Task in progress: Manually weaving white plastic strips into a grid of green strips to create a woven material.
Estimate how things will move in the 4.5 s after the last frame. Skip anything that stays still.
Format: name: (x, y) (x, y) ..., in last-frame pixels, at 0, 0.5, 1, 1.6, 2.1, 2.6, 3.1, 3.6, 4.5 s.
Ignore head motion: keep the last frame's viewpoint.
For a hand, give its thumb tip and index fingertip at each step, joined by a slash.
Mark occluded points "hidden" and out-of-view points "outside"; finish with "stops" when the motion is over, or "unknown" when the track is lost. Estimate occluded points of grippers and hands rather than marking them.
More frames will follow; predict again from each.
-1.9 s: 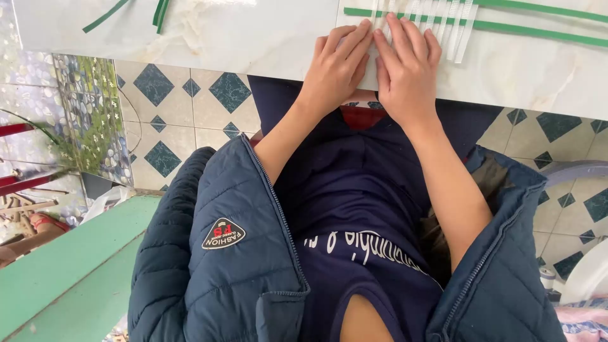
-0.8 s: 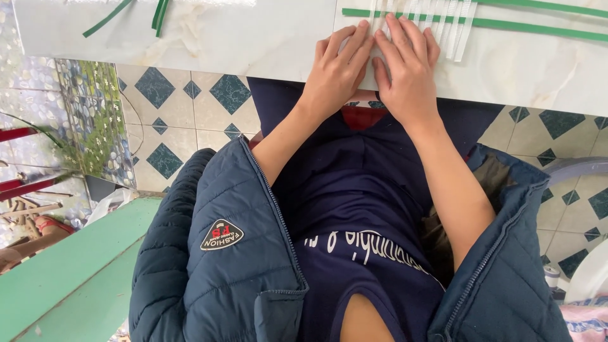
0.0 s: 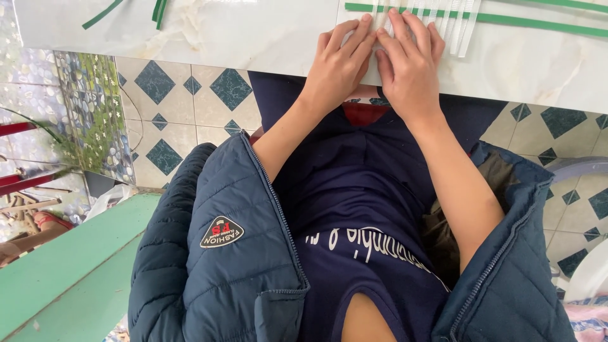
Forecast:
left hand: (394, 79)/(375, 33) (367, 46)/(375, 36) (369, 50)/(370, 20) (373, 49)/(376, 19) (374, 48)/(375, 21) (371, 28)/outside outside outside (360, 31)/outside
right hand: (379, 47)/(378, 33) (379, 46)/(378, 34) (408, 53)/(408, 33) (438, 29)/outside (437, 29)/outside (445, 26)/outside outside outside (563, 13)/outside

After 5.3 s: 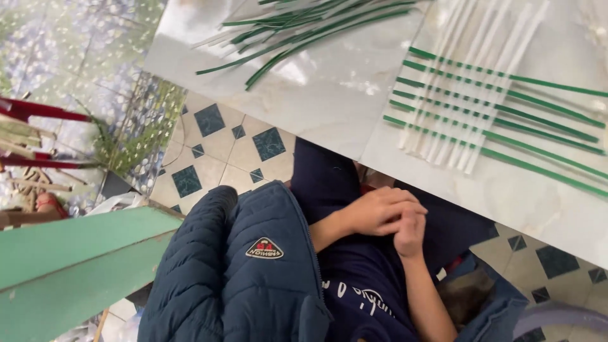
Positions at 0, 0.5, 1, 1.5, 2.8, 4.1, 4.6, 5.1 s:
left hand: (411, 228)/(425, 212) (418, 102)/(425, 77) (431, 83)/(435, 54) (411, 99)/(419, 76) (407, 202)/(400, 207) (403, 201)/(395, 194) (405, 201)/(393, 200) (395, 200)/(394, 196)
right hand: (411, 201)/(380, 227) (519, 144)/(511, 138) (515, 98)/(527, 81) (551, 113)/(562, 98) (541, 203)/(509, 207) (509, 202)/(486, 208) (517, 203)/(491, 207) (516, 203)/(492, 208)

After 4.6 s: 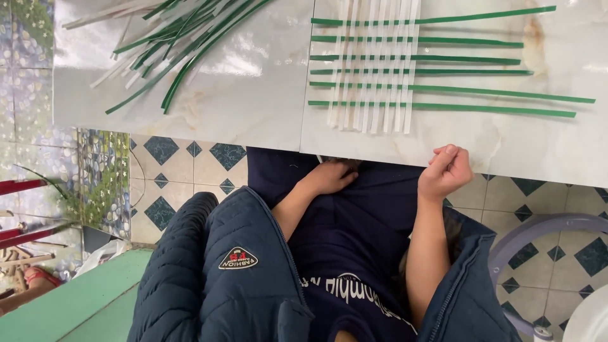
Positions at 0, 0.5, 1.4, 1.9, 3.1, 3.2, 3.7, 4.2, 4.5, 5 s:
left hand: (359, 174)/(350, 176) (352, 174)/(352, 170) (348, 174)/(349, 164) (354, 169)/(354, 159) (258, 61)/(262, 39) (223, 34)/(221, 15) (209, 33)/(214, 26) (204, 26)/(214, 10) (236, 30)/(228, 25) (235, 32)/(240, 34)
right hand: (457, 146)/(437, 156) (456, 146)/(437, 157) (458, 143)/(439, 153) (453, 147)/(437, 152) (454, 140)/(438, 146) (467, 138)/(443, 148) (385, 69)/(403, 42) (358, 74)/(368, 51) (413, 82)/(416, 70) (404, 101)/(450, 81)

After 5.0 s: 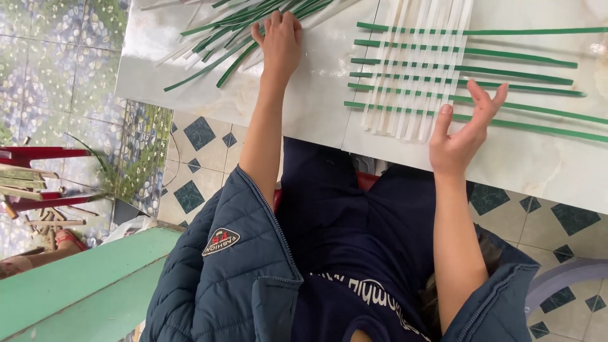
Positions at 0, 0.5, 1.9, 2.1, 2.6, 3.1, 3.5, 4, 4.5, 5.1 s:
white plastic strip: (318, 20) (322, 32) (424, 81) (444, 74) (467, 90) (463, 84) (460, 84) (457, 86) (347, 106) (478, 119)
left hand: (291, 28)/(295, 30) (283, 54)/(294, 45) (418, 97)/(417, 99) (445, 81)/(444, 83) (413, 122)/(415, 109) (396, 130)/(404, 125) (397, 130)/(404, 127) (399, 133)/(408, 130) (357, 120)/(379, 119) (437, 119)/(444, 120)
right hand: (451, 104)/(502, 88) (456, 113)/(481, 98) (438, 135)/(428, 143) (436, 134)/(435, 142) (463, 117)/(462, 136) (460, 113)/(459, 135) (457, 112)/(460, 135) (455, 113)/(458, 134) (425, 170)/(427, 181) (489, 155)/(476, 159)

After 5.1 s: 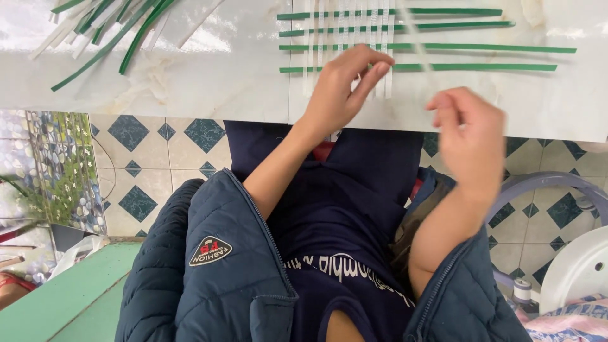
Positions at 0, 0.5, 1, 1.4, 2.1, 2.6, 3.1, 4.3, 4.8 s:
white plastic strip: (425, 62) (457, 127) (445, 106) (438, 90) (435, 73) (430, 66) (429, 56) (426, 76) (426, 73)
left hand: (384, 69)/(391, 69) (392, 62)/(416, 38) (395, 63)/(417, 38) (394, 66)/(415, 43) (381, 32)/(425, 5) (385, 26)/(413, 18) (412, 28)/(414, 23) (400, 21)/(412, 15) (406, 5)/(406, 11)
right hand: (440, 100)/(428, 107) (469, 131)/(461, 134) (458, 125)/(455, 127) (454, 117)/(449, 114) (442, 103)/(447, 91) (447, 94)/(443, 86) (438, 88)/(441, 83) (435, 100)/(434, 96) (437, 98)/(435, 94)

